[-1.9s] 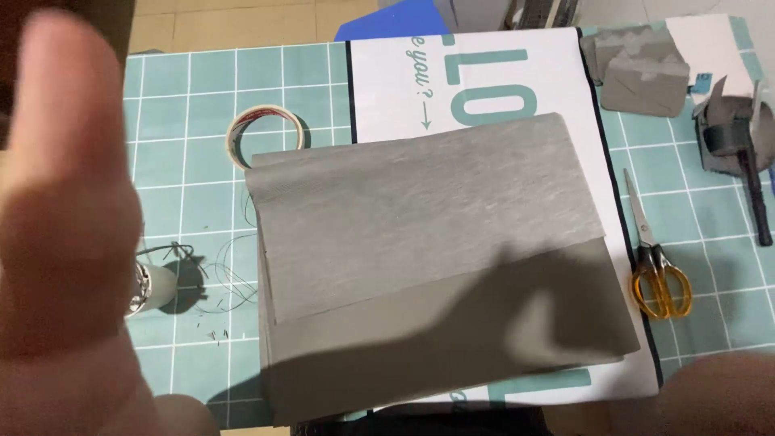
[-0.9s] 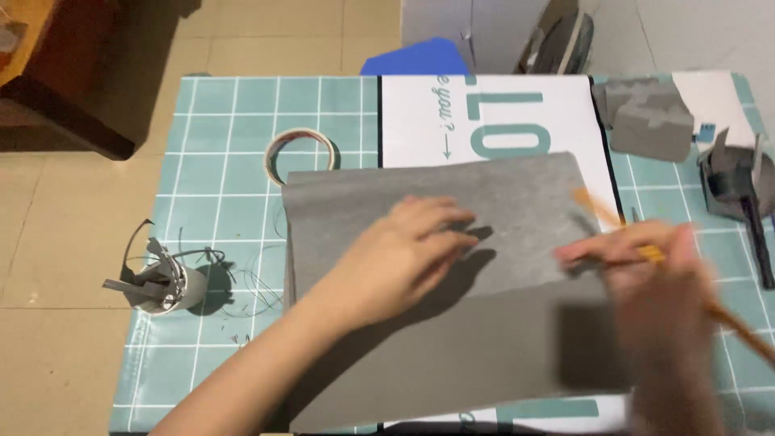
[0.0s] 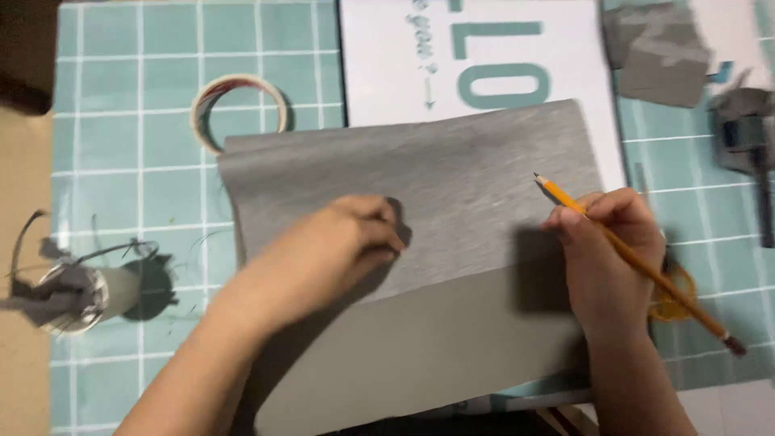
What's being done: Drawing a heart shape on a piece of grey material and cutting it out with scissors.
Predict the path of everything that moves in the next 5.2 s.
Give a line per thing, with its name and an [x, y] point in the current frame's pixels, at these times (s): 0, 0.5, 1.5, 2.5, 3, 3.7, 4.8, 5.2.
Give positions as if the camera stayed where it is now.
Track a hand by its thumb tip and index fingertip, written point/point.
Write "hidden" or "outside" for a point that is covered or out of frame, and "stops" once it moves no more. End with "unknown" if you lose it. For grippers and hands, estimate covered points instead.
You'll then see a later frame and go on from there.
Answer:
orange pencil: [639, 263] [536, 318] [479, 235] [514, 239] [503, 339] [601, 327] [451, 203] [458, 203]
stack of grey material sheets: [424, 266] [424, 266] [424, 266] [424, 266] [446, 262] [461, 220] [440, 204] [440, 204]
left hand: [387, 254]/[392, 258] [312, 178]/[290, 130] [308, 243]/[331, 192] [294, 228]/[323, 170] [343, 192]/[281, 140] [325, 161]/[297, 117] [322, 263]/[330, 163] [323, 261]/[333, 162]
right hand: [566, 215]/[594, 224] [493, 267]/[501, 274] [372, 214]/[399, 218] [446, 185]/[465, 223] [469, 409]/[490, 352] [544, 339]/[589, 314] [358, 185]/[393, 209] [357, 187]/[393, 208]

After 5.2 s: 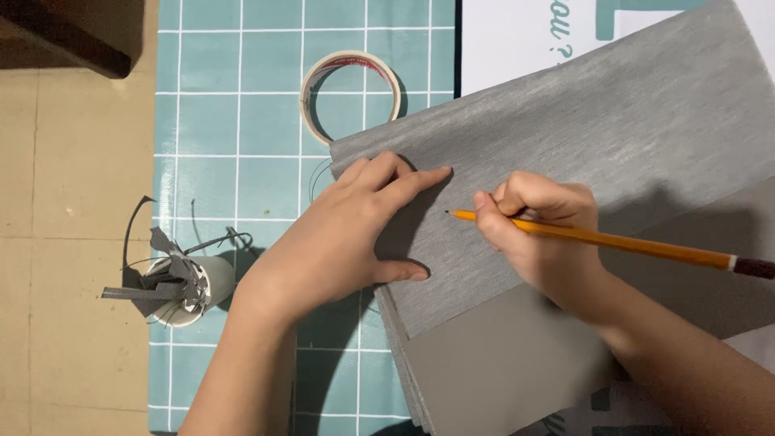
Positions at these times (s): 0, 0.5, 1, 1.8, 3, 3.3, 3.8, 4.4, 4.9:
orange pencil: [614, 241] [607, 241] [607, 234] [605, 210] [613, 184] [600, 195] [605, 194] [609, 226] [606, 222]
left hand: [425, 282]/[448, 172] [425, 283]/[450, 172] [426, 281]/[449, 173] [425, 281]/[447, 171] [421, 283]/[427, 150] stops
right hand: [474, 203]/[521, 235] [473, 203]/[526, 233] [472, 201]/[525, 230] [468, 197]/[518, 222] [474, 153]/[518, 192] [465, 168]/[517, 200] [467, 166]/[518, 203] [470, 194]/[524, 228] [466, 194]/[519, 229]

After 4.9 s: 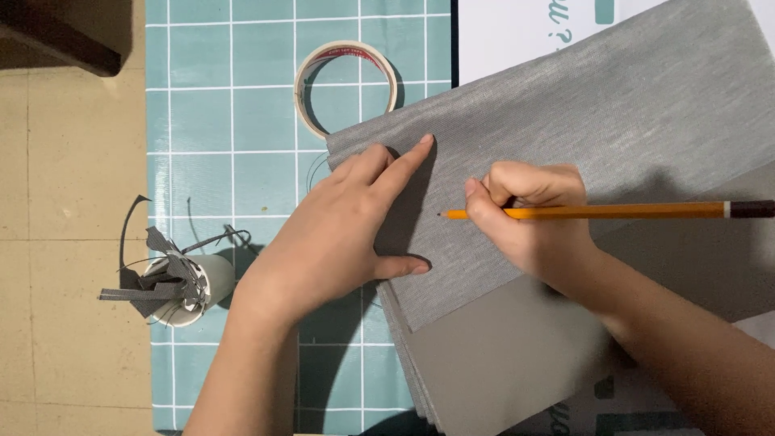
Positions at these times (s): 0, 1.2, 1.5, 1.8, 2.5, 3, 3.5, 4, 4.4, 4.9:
orange pencil: [609, 211] [596, 185] [598, 181] [602, 186] [631, 195] [647, 235] [654, 289] [650, 328] [641, 357] [637, 372]
right hand: [466, 186]/[521, 220] [457, 167]/[509, 199] [459, 154]/[503, 197] [465, 143]/[503, 193] [501, 130]/[533, 183] [536, 150]/[566, 208] [547, 191]/[568, 251] [541, 224]/[562, 278] [526, 250]/[553, 309] [518, 275]/[556, 330]

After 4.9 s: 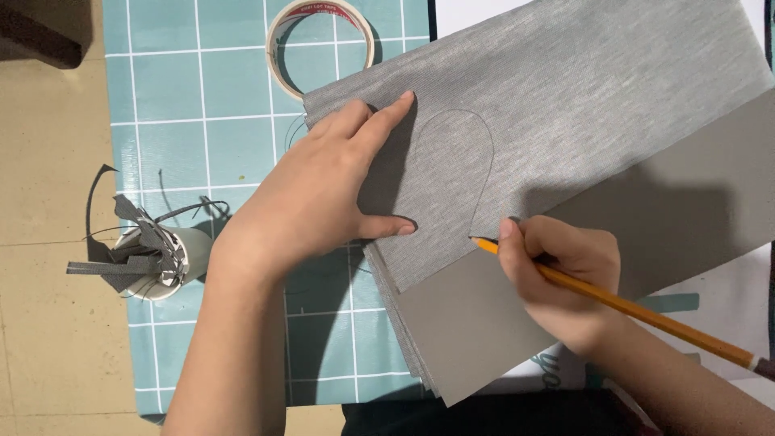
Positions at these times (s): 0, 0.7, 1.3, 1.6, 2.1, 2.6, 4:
orange pencil: [624, 305] [635, 270] [585, 153] [567, 192] [555, 206] [546, 198] [477, 213]
left hand: [409, 236]/[406, 97] [409, 236]/[406, 95] [377, 232]/[378, 96] [375, 230]/[365, 89] [376, 231]/[366, 87] [373, 234]/[362, 88] [364, 244]/[357, 91]
right hand: [505, 224]/[544, 274] [525, 229]/[556, 273] [463, 106]/[494, 118] [459, 133]/[495, 178] [447, 143]/[490, 186] [439, 139]/[483, 180] [364, 168]/[418, 201]

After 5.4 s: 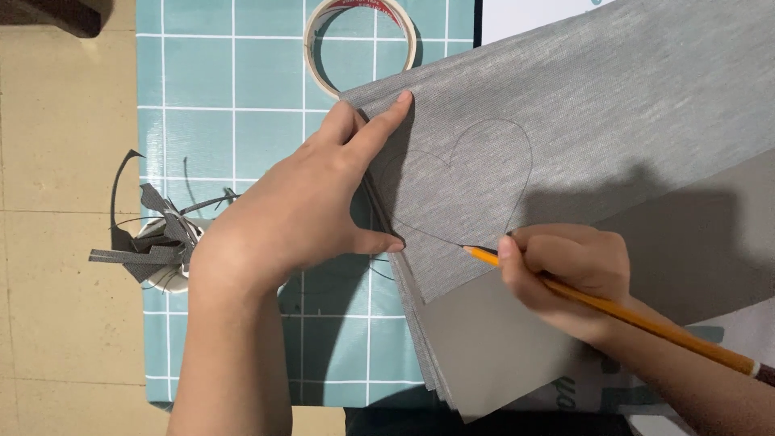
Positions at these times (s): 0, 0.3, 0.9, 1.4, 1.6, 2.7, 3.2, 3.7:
orange pencil: [622, 312] [634, 314] [654, 315] [741, 226] [757, 226] [766, 142] [733, 169] [661, 214]
left hand: [396, 254]/[402, 95] [398, 255]/[403, 97] [398, 254]/[405, 95] [401, 250]/[405, 101] [395, 156]/[379, 126] [460, 252]/[485, 129] [426, 197]/[421, 195] [498, 284]/[488, 226]
right hand: [504, 240]/[557, 284] [520, 246]/[576, 295] [551, 249]/[599, 298] [679, 169]/[708, 211] [707, 169]/[703, 180] [611, 107]/[657, 162] [597, 108]/[640, 139] [549, 181]/[544, 171]

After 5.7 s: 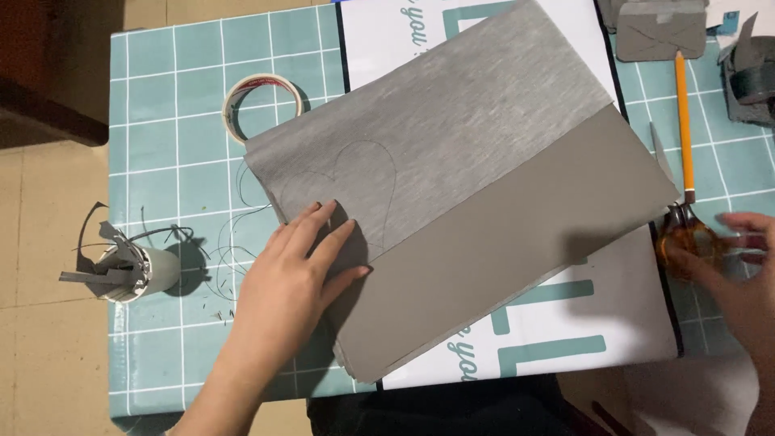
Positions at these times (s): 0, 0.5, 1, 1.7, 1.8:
orange-handled scissors: [681, 212] hidden hidden [494, 278] [495, 281]
left hand: [361, 270]/[347, 224] [349, 255]/[352, 236] [365, 238]/[384, 214] [378, 209]/[372, 223] [377, 212]/[362, 243]

